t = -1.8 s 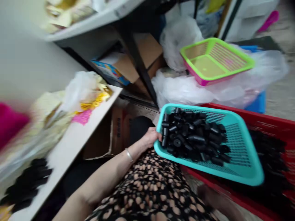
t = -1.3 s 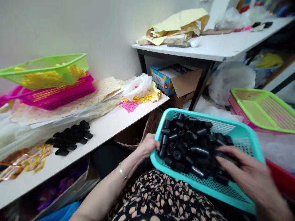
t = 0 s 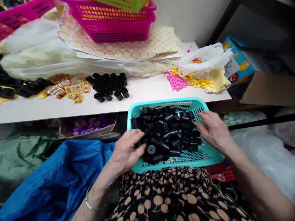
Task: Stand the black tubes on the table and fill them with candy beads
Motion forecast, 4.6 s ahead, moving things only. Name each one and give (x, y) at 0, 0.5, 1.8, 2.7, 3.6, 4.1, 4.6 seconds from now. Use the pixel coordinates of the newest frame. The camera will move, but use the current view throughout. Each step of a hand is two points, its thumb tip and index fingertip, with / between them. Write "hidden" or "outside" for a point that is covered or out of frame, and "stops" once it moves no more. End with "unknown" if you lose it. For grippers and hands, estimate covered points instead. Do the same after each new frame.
black plastic tube: hidden (144, 138) (151, 118) (160, 116) (161, 117) (112, 100) (113, 99)
left hand: (146, 146)/(145, 136) (142, 139)/(141, 135) (146, 121)/(145, 117) (156, 119)/(155, 115) (161, 131)/(161, 117) (118, 105)/(110, 101) unknown
right hand: (197, 123)/(196, 120) (157, 141)/(156, 141) (172, 125)/(168, 125) (168, 123)/(165, 118) (165, 129)/(161, 115) (168, 118)/(164, 117) (165, 117)/(162, 118)

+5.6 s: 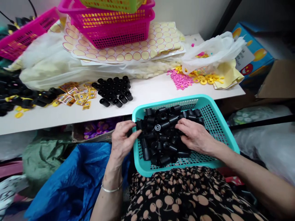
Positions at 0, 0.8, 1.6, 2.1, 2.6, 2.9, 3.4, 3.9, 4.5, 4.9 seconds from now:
black plastic tube: hidden hidden hidden (157, 122) (176, 126) (177, 127) (183, 127) (120, 104) (124, 99) (124, 99)
left hand: (139, 130)/(135, 125) (152, 125)/(150, 124) (157, 129)/(158, 126) (158, 125)/(157, 120) (174, 131)/(177, 124) (178, 133)/(180, 124) (179, 128)/(179, 118) (127, 104)/(117, 101) (140, 105)/(137, 101) (168, 117)/(172, 116)
right hand: (185, 134)/(175, 131) (185, 138)/(185, 125) (181, 136)/(180, 123) (178, 138)/(175, 124) (181, 134)/(177, 121) (183, 134)/(178, 122) (178, 137)/(179, 115) (194, 119)/(191, 114) (182, 121)/(177, 117) (187, 123)/(185, 116)

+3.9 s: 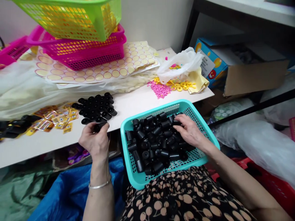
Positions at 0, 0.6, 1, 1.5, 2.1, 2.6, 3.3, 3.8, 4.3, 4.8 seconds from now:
black plastic tube: (100, 125) (105, 120) (105, 120) (105, 120) (105, 120) (105, 120) hidden hidden hidden hidden
black plastic tube: hidden hidden hidden (154, 122) (158, 126) (151, 127) (98, 124) hidden hidden hidden
left hand: (109, 123)/(99, 121) (122, 121)/(120, 117) (152, 128)/(155, 126) (157, 122)/(155, 126) (159, 124)/(156, 126) (151, 129)/(147, 121) (110, 122)/(97, 124) (121, 128)/(117, 124) (143, 139)/(142, 138) (158, 139)/(154, 132)
right hand: (174, 126)/(172, 121) (166, 129)/(160, 126) (169, 131)/(166, 125) (168, 132)/(167, 126) (164, 133)/(163, 127) (161, 136)/(160, 127) (168, 121)/(163, 118) (163, 121)/(162, 117) (163, 132)/(161, 124) (169, 125)/(165, 121)

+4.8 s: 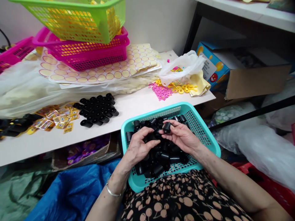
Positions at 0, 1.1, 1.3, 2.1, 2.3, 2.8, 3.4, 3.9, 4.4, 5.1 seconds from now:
black plastic tube: (151, 136) (147, 134) (98, 129) (92, 131) stops
black plastic tube: hidden hidden hidden hidden (162, 130) (162, 129) (160, 129) (160, 129) (156, 132) (119, 127)
left hand: (159, 141)/(155, 134) (150, 138)/(146, 129) (108, 128)/(98, 126) (131, 130)/(138, 125) (133, 129)/(140, 125) (139, 128)/(141, 123) (158, 138)/(159, 134) (159, 138)/(159, 133) (160, 140)/(158, 130) (127, 127)/(121, 122)
right hand: (170, 127)/(166, 123) (160, 147)/(155, 130) (165, 131)/(163, 126) (164, 137)/(159, 134) (163, 135)/(159, 128) (166, 130)/(162, 123) (162, 134)/(162, 124) (162, 133)/(163, 123) (159, 137)/(161, 127) (158, 132)/(158, 130)

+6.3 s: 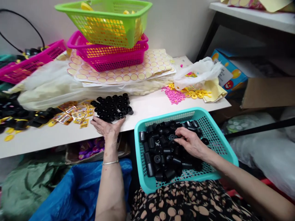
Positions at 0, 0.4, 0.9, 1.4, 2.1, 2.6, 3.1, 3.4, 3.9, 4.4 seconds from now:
black plastic tube: hidden hidden hidden hidden hidden (171, 153) (180, 149) (179, 148) (183, 144) (119, 128)
left hand: (124, 119)/(94, 118) (121, 120)/(94, 114) (150, 137)/(143, 135) (159, 145)/(158, 137) (168, 159)/(173, 159) (177, 158)/(177, 151) (185, 156)/(181, 144) (184, 155)/(184, 144) (186, 148)/(184, 137) (125, 125)/(117, 122)
right hand: (177, 139)/(177, 138) (172, 140)/(171, 140) (166, 146)/(162, 141) (175, 148)/(171, 139) (183, 145)/(180, 136) (189, 153)/(183, 141) (189, 155)/(185, 144) (189, 154)/(184, 144) (184, 150)/(179, 136) (181, 160)/(179, 158)

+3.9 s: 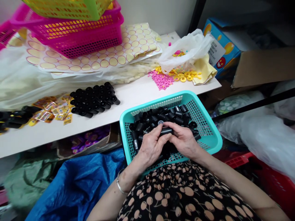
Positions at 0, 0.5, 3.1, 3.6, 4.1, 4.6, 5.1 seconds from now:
black plastic tube: (166, 131) (99, 121) hidden hidden hidden hidden hidden
black plastic tube: hidden hidden (157, 130) (155, 131) (151, 128) (139, 124) (140, 125)
black plastic tube: hidden hidden hidden hidden (167, 128) (151, 124) (153, 123)
left hand: (168, 135)/(167, 124) (105, 117)/(96, 116) (163, 133)/(164, 125) (164, 136)/(160, 129) (153, 130)/(153, 123) (134, 123)/(138, 117) (146, 129)/(139, 121)
right hand: (167, 137)/(162, 124) (166, 146)/(164, 145) unknown

